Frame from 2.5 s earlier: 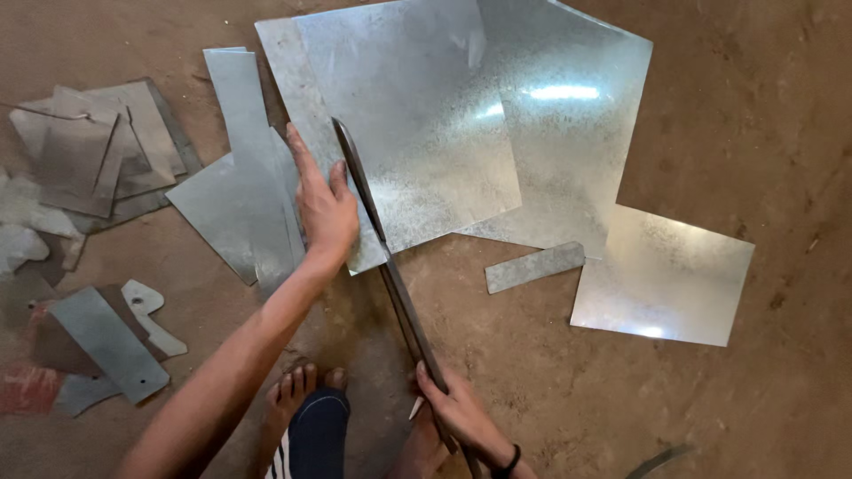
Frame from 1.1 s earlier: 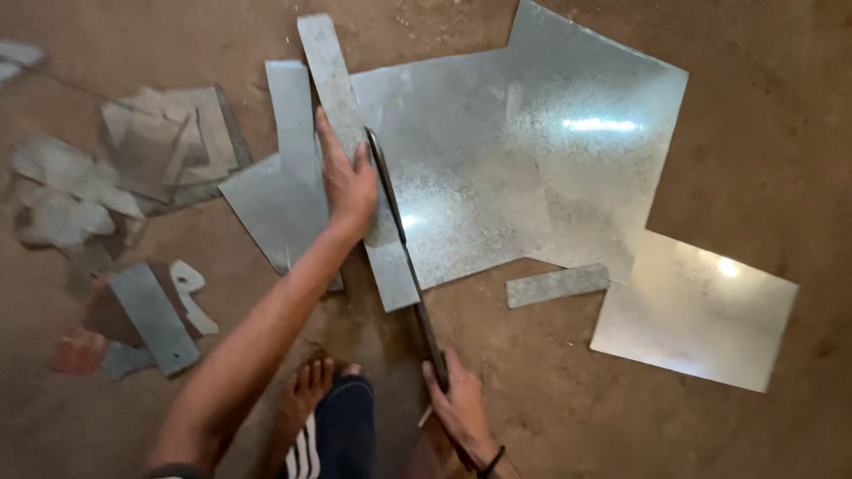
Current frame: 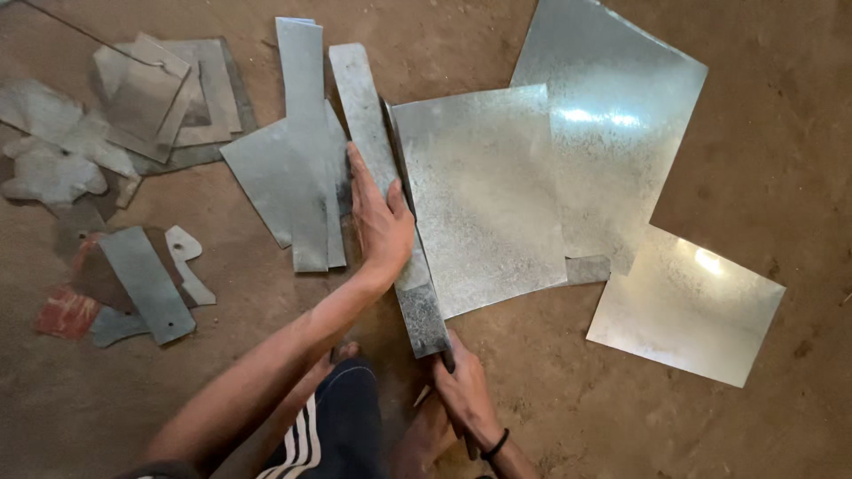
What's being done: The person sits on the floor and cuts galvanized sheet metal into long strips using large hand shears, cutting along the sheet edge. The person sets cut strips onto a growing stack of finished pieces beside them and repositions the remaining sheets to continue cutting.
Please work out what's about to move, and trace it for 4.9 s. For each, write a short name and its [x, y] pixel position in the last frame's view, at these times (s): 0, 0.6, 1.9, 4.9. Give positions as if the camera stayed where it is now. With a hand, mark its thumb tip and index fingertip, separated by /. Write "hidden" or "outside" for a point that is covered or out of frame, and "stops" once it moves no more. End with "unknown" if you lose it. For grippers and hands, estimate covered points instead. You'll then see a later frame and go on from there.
large hand shears: [426, 266] [402, 251] hidden [421, 258]
rectangular galvanized metal sheet: [482, 197] [474, 199] [437, 193] hidden
long dull metal template strip: [377, 166] [313, 141] [354, 189] hidden
left hand: [394, 184]/[347, 148] [345, 149]/[272, 91] [381, 217]/[324, 161] unknown
right hand: [438, 353]/[436, 336] [419, 348]/[434, 334] [425, 302]/[420, 287] [430, 357]/[440, 364]

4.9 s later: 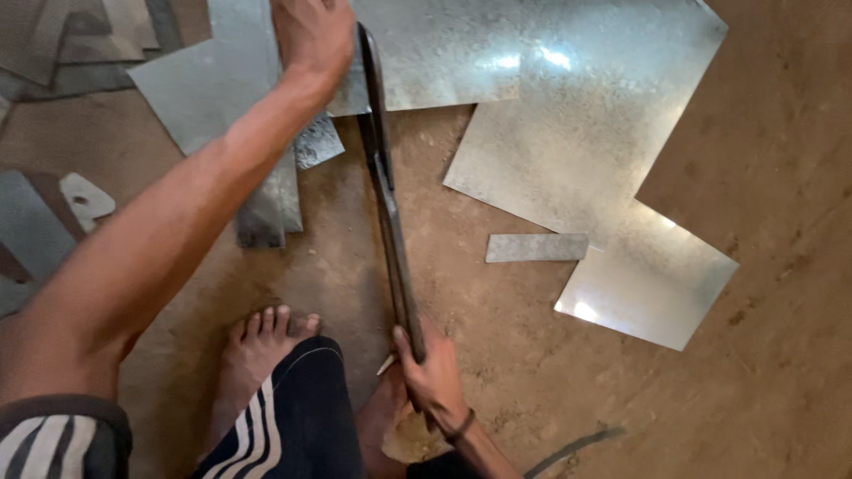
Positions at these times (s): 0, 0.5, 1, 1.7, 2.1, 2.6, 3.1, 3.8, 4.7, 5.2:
large hand shears: [391, 220] [391, 216] [388, 216] [393, 217] [396, 226] [393, 215] [399, 218] [401, 218] [399, 216] [380, 207]
rectangular galvanized metal sheet: hidden [435, 62] [438, 62] [431, 69] [436, 91] [444, 92] [446, 116] [449, 142] [431, 166] [431, 166]
long dull metal template strip: hidden [332, 23] [330, 21] [334, 54] [342, 85] [347, 73] [347, 81] [350, 124] [346, 119] [243, 56]
right hand: [397, 327]/[406, 331] [398, 329]/[399, 338] [396, 318]/[404, 328] [396, 317]/[406, 322] [394, 319]/[404, 339] [397, 321]/[407, 332] [400, 311]/[409, 321] [404, 329]/[405, 312] [402, 326]/[401, 288] [383, 314]/[402, 309]

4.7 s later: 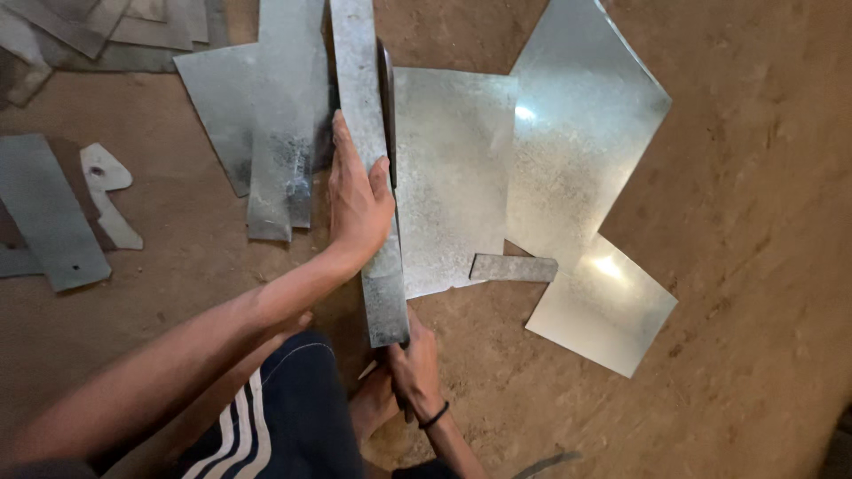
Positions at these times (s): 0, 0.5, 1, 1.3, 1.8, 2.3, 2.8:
large hand shears: [398, 226] [380, 216] [365, 214] stops
rectangular galvanized metal sheet: [454, 180] [454, 180] [454, 180] [454, 180] [445, 172] [412, 163] [387, 178]
long dull metal template strip: [366, 133] [286, 68] [249, 52] [249, 81] [252, 88] [312, 123] [331, 159]
left hand: [382, 161]/[334, 111] [319, 90]/outside [289, 76]/outside [290, 117]/[207, 31] [298, 121]/[218, 32] [350, 176]/[280, 99] [346, 196]/[302, 137]
right hand: [391, 329]/[392, 294] [373, 317]/[389, 315] [458, 297]/[441, 294] [452, 292]/[440, 288] [446, 297]/[434, 296] [403, 278]/[389, 281] [346, 312]/[345, 332]

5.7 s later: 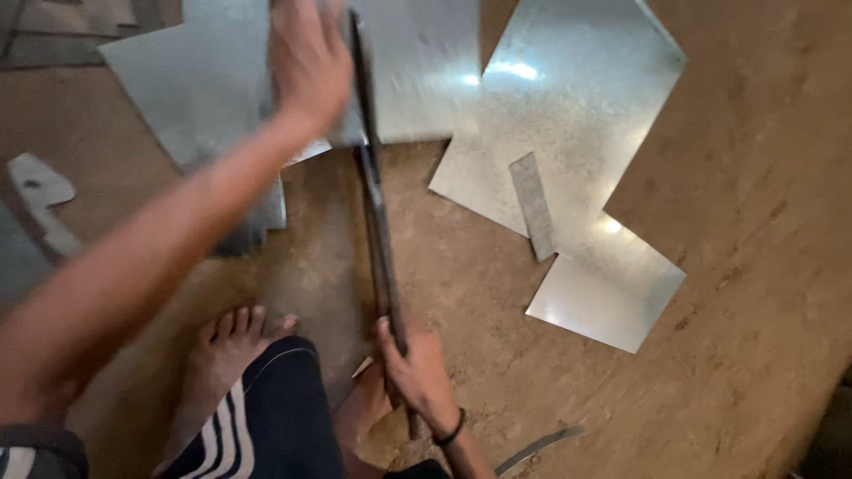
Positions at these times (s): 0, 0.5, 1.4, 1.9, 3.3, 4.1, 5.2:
large hand shears: [377, 213] [374, 212] [385, 229] [378, 225] [385, 223] [341, 213] [341, 215]
rectangular galvanized metal sheet: [413, 60] [413, 69] [424, 87] [420, 96] [431, 149] [420, 154] [421, 131]
long dull metal template strip: [333, 40] [333, 42] [335, 82] [335, 66] [342, 114] [215, 45] [277, 94]
left hand: outside [336, 18]/outside [353, 122]/[289, 58] [343, 44]/outside [361, 133]/[297, 73] [251, 44]/outside [326, 155]/[240, 39]
right hand: [382, 319]/[389, 328] [376, 311]/[382, 315] [382, 316]/[389, 332] [368, 325]/[377, 319] [385, 332]/[386, 315] [369, 320]/[404, 293] [471, 239]/[475, 230]

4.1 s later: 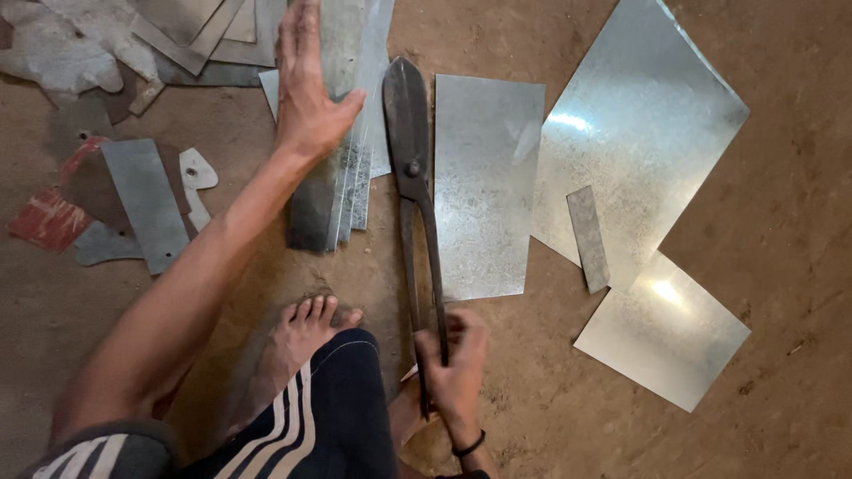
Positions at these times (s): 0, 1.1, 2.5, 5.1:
large hand shears: [418, 224] [419, 225] [419, 225] [449, 230]
rectangular galvanized metal sheet: [486, 184] [489, 164] [450, 192] hidden
long dull metal template strip: [335, 87] [383, 123] [408, 173] hidden
left hand: [360, 87]/outside [414, 174]/[363, 81] [414, 207]/[386, 148] unknown
right hand: [426, 329]/[459, 309] [526, 266]/[529, 259] [408, 318]/[458, 279] [445, 343]/[447, 311]

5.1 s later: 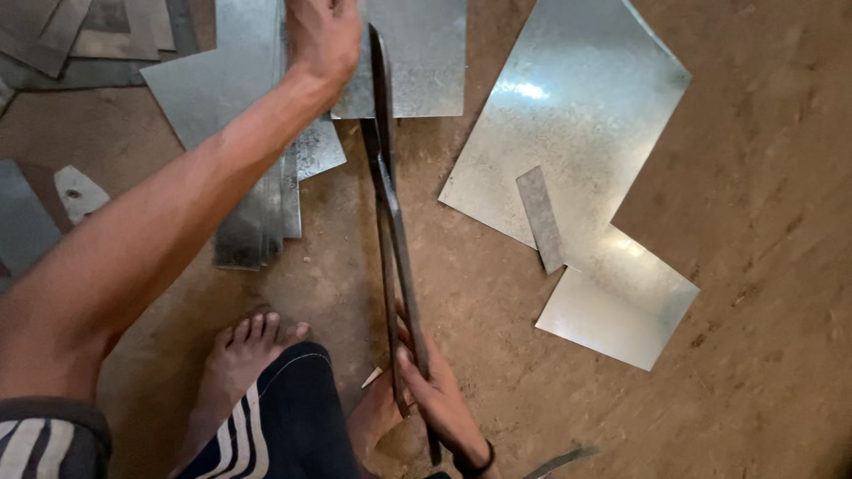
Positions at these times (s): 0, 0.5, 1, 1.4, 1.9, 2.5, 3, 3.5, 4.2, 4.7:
large hand shears: [391, 226] [380, 217] [372, 200] [371, 202] [374, 217] [374, 219] [373, 224] [385, 226] [381, 210] [380, 219]
rectangular galvanized metal sheet: hidden [397, 37] [377, 18] [378, 17] [377, 69] [372, 72] [385, 116] [407, 155] [417, 185] [415, 185]
long dull metal template strip: hidden [343, 26] outside outside [331, 51] [326, 54] [334, 113] [351, 163] [359, 200] [358, 199]
right hand: [398, 345]/[400, 310] [388, 320]/[393, 317] [380, 304]/[383, 307] [379, 306]/[384, 305] [380, 312]/[384, 308] [379, 316]/[387, 318] [377, 321]/[383, 332] [386, 324]/[388, 315] [386, 328]/[389, 308] [381, 325]/[388, 316]

